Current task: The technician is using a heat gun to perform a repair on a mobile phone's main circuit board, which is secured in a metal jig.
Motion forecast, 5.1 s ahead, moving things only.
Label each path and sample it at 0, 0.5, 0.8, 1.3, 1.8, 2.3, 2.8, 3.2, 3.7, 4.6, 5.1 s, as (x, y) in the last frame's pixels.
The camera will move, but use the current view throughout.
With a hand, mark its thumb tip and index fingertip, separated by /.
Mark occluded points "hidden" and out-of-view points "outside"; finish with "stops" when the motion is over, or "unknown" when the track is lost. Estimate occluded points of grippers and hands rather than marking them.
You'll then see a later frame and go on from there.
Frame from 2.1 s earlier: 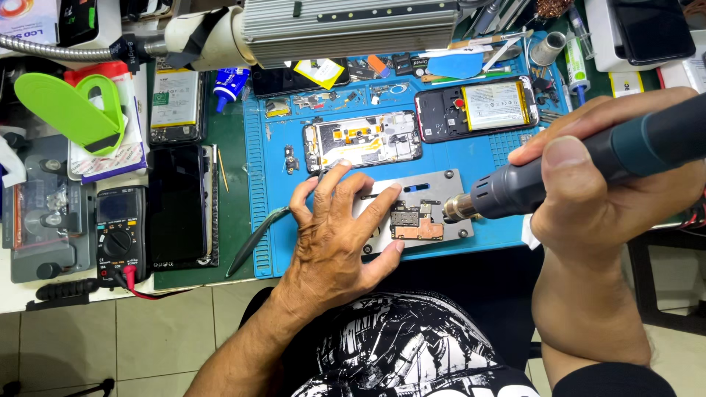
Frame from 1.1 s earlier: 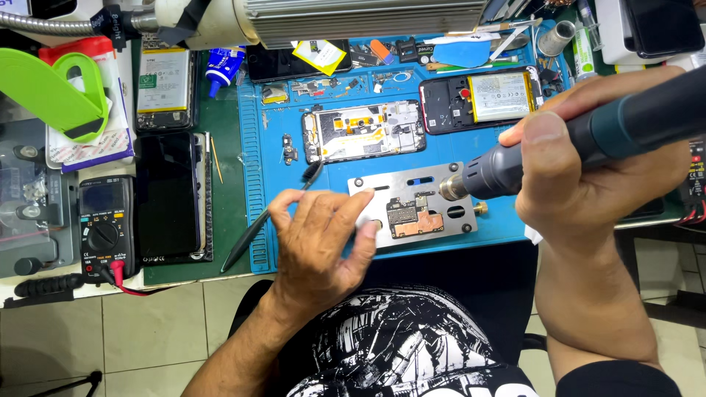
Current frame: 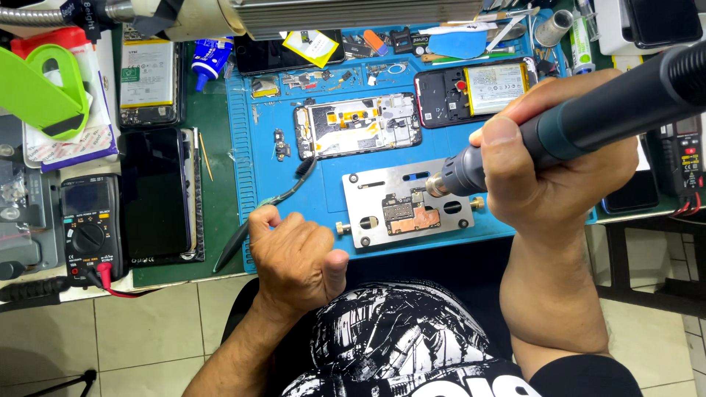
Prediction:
dark gray heat gun with teal band: (557, 133) (556, 134) (545, 132) (524, 137) (510, 143) (512, 140) (521, 141) (534, 134) (526, 134) (511, 134) (519, 131)
left hand: (341, 255)/(317, 266) (363, 264)/(319, 262) (362, 258)/(319, 262) stops
right hand: (497, 113)/(507, 124) (498, 112)/(510, 123) (488, 113)/(498, 121) (467, 118)/(480, 125) (458, 123)/(473, 124) (462, 122)/(477, 124) (469, 125)/(484, 127) (482, 116)/(498, 117) (474, 117)/(487, 118) (463, 118)/(479, 118) (470, 113)/(483, 116)

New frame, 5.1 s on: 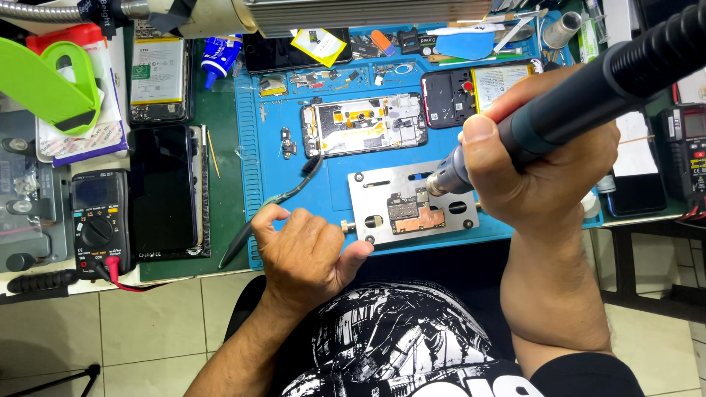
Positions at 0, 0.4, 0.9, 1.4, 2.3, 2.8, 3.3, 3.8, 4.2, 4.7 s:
dark gray heat gun with teal band: (528, 130) (624, 154) (641, 156) (542, 120) (526, 128) (531, 127) (509, 135) (503, 148) (506, 148) (493, 156)
left hand: (367, 250)/(329, 258) (248, 245)/(266, 140) (263, 220)/(290, 125) (320, 210)/(288, 163) (318, 205)/(297, 171) stops
right hand: (479, 112)/(492, 115) (644, 110)/(594, 119) (633, 115)/(610, 115) (492, 105)/(501, 105) (478, 111)/(488, 124) (485, 110)/(497, 118) (461, 119)/(474, 127) (455, 134)/(466, 143) (460, 132)/(469, 140) (444, 142)/(458, 148)

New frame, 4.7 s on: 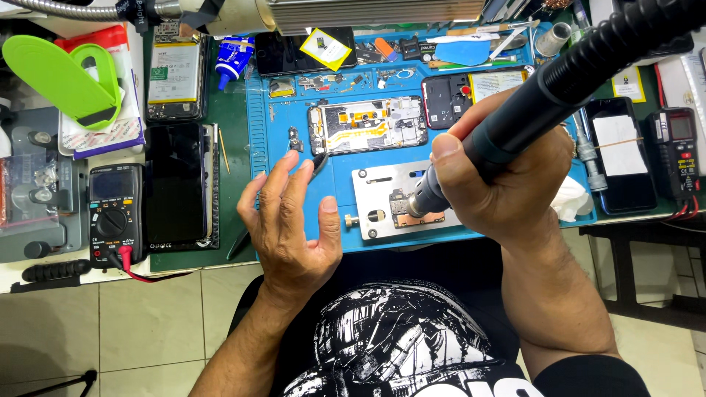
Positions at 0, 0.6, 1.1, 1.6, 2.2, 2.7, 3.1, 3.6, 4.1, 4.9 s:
dark gray heat gun with teal band: (489, 148) (485, 145) (470, 150) (461, 166) (467, 159) (459, 155) (464, 143) (461, 144) (465, 133) (461, 140)
right hand: (443, 135)/(456, 142) (438, 131)/(453, 139) (426, 135)/(438, 141) (417, 154)/(432, 154) (423, 145)/(436, 150) (415, 141)/(430, 147) (420, 126)/(436, 130) (418, 130)/(431, 135) (425, 117)/(438, 123) (418, 125)/(431, 131)

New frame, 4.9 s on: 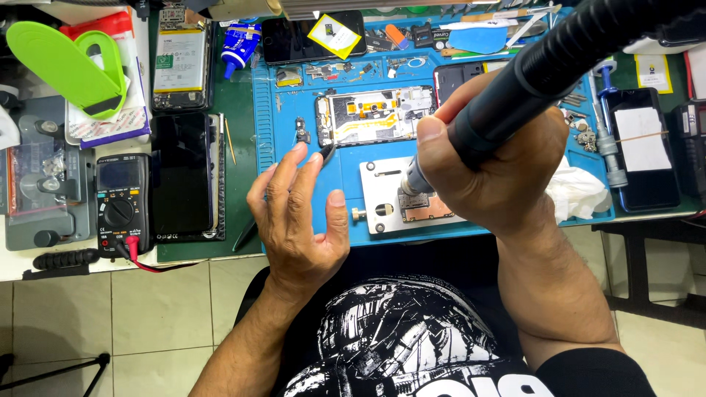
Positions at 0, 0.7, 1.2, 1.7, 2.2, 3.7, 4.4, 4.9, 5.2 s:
dark gray heat gun with teal band: (474, 132) (496, 129) (501, 126) (513, 123) (499, 126) (514, 137) (516, 147) (498, 144) (495, 142)
right hand: (429, 115)/(442, 122) (455, 110)/(468, 116) (460, 109)/(474, 114) (467, 105)/(482, 111) (458, 108)/(471, 114) (471, 121)/(482, 128) (471, 128)/(482, 137) (454, 126)/(468, 135) (449, 125)/(464, 132)

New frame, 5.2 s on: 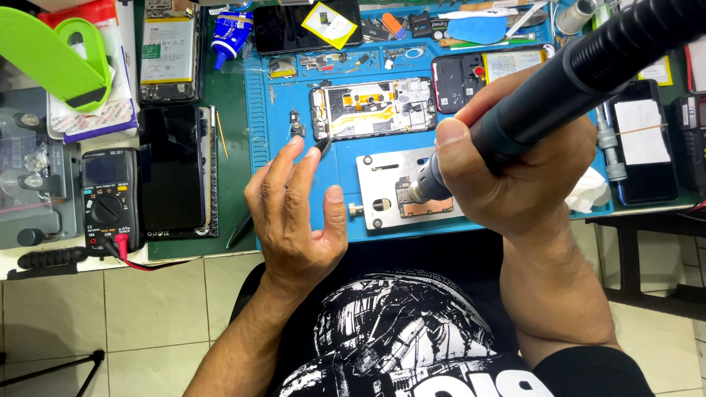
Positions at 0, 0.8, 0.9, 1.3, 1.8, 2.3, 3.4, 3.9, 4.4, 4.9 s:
dark gray heat gun with teal band: (498, 136) (468, 148) (465, 155) (466, 163) (468, 167) (477, 168) (513, 160) (538, 158) (545, 153) (561, 136)
right hand: (450, 117)/(465, 125) (421, 130)/(438, 136) (419, 139)/(436, 142) (420, 147)/(436, 152) (419, 151)/(439, 159) (431, 150)/(447, 157) (466, 140)/(481, 148) (489, 134)/(503, 146) (496, 131)/(510, 139) (508, 116)/(520, 124)

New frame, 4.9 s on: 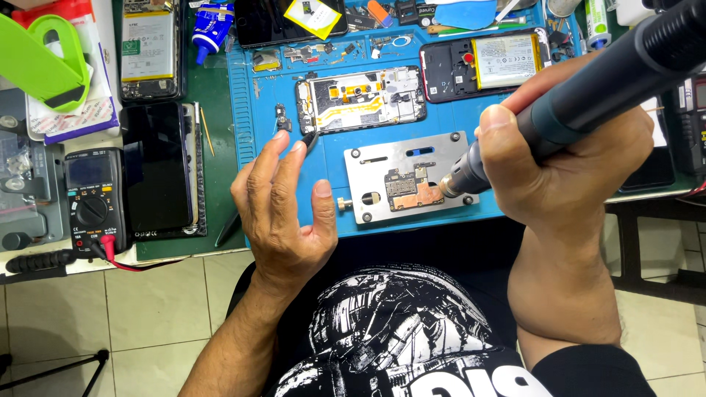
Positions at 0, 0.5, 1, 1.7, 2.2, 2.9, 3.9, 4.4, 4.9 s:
dark gray heat gun with teal band: (548, 122) (524, 117) (539, 110) (513, 104) (523, 91) (515, 88) (504, 103) (486, 107) (478, 101)
right hand: (493, 103)/(507, 112) (477, 97)/(490, 105) (489, 90)/(500, 101) (465, 84)/(477, 92) (474, 72)/(484, 79) (465, 70)/(479, 80) (453, 84)/(468, 93) (440, 92)/(454, 95) (431, 86)/(447, 91)

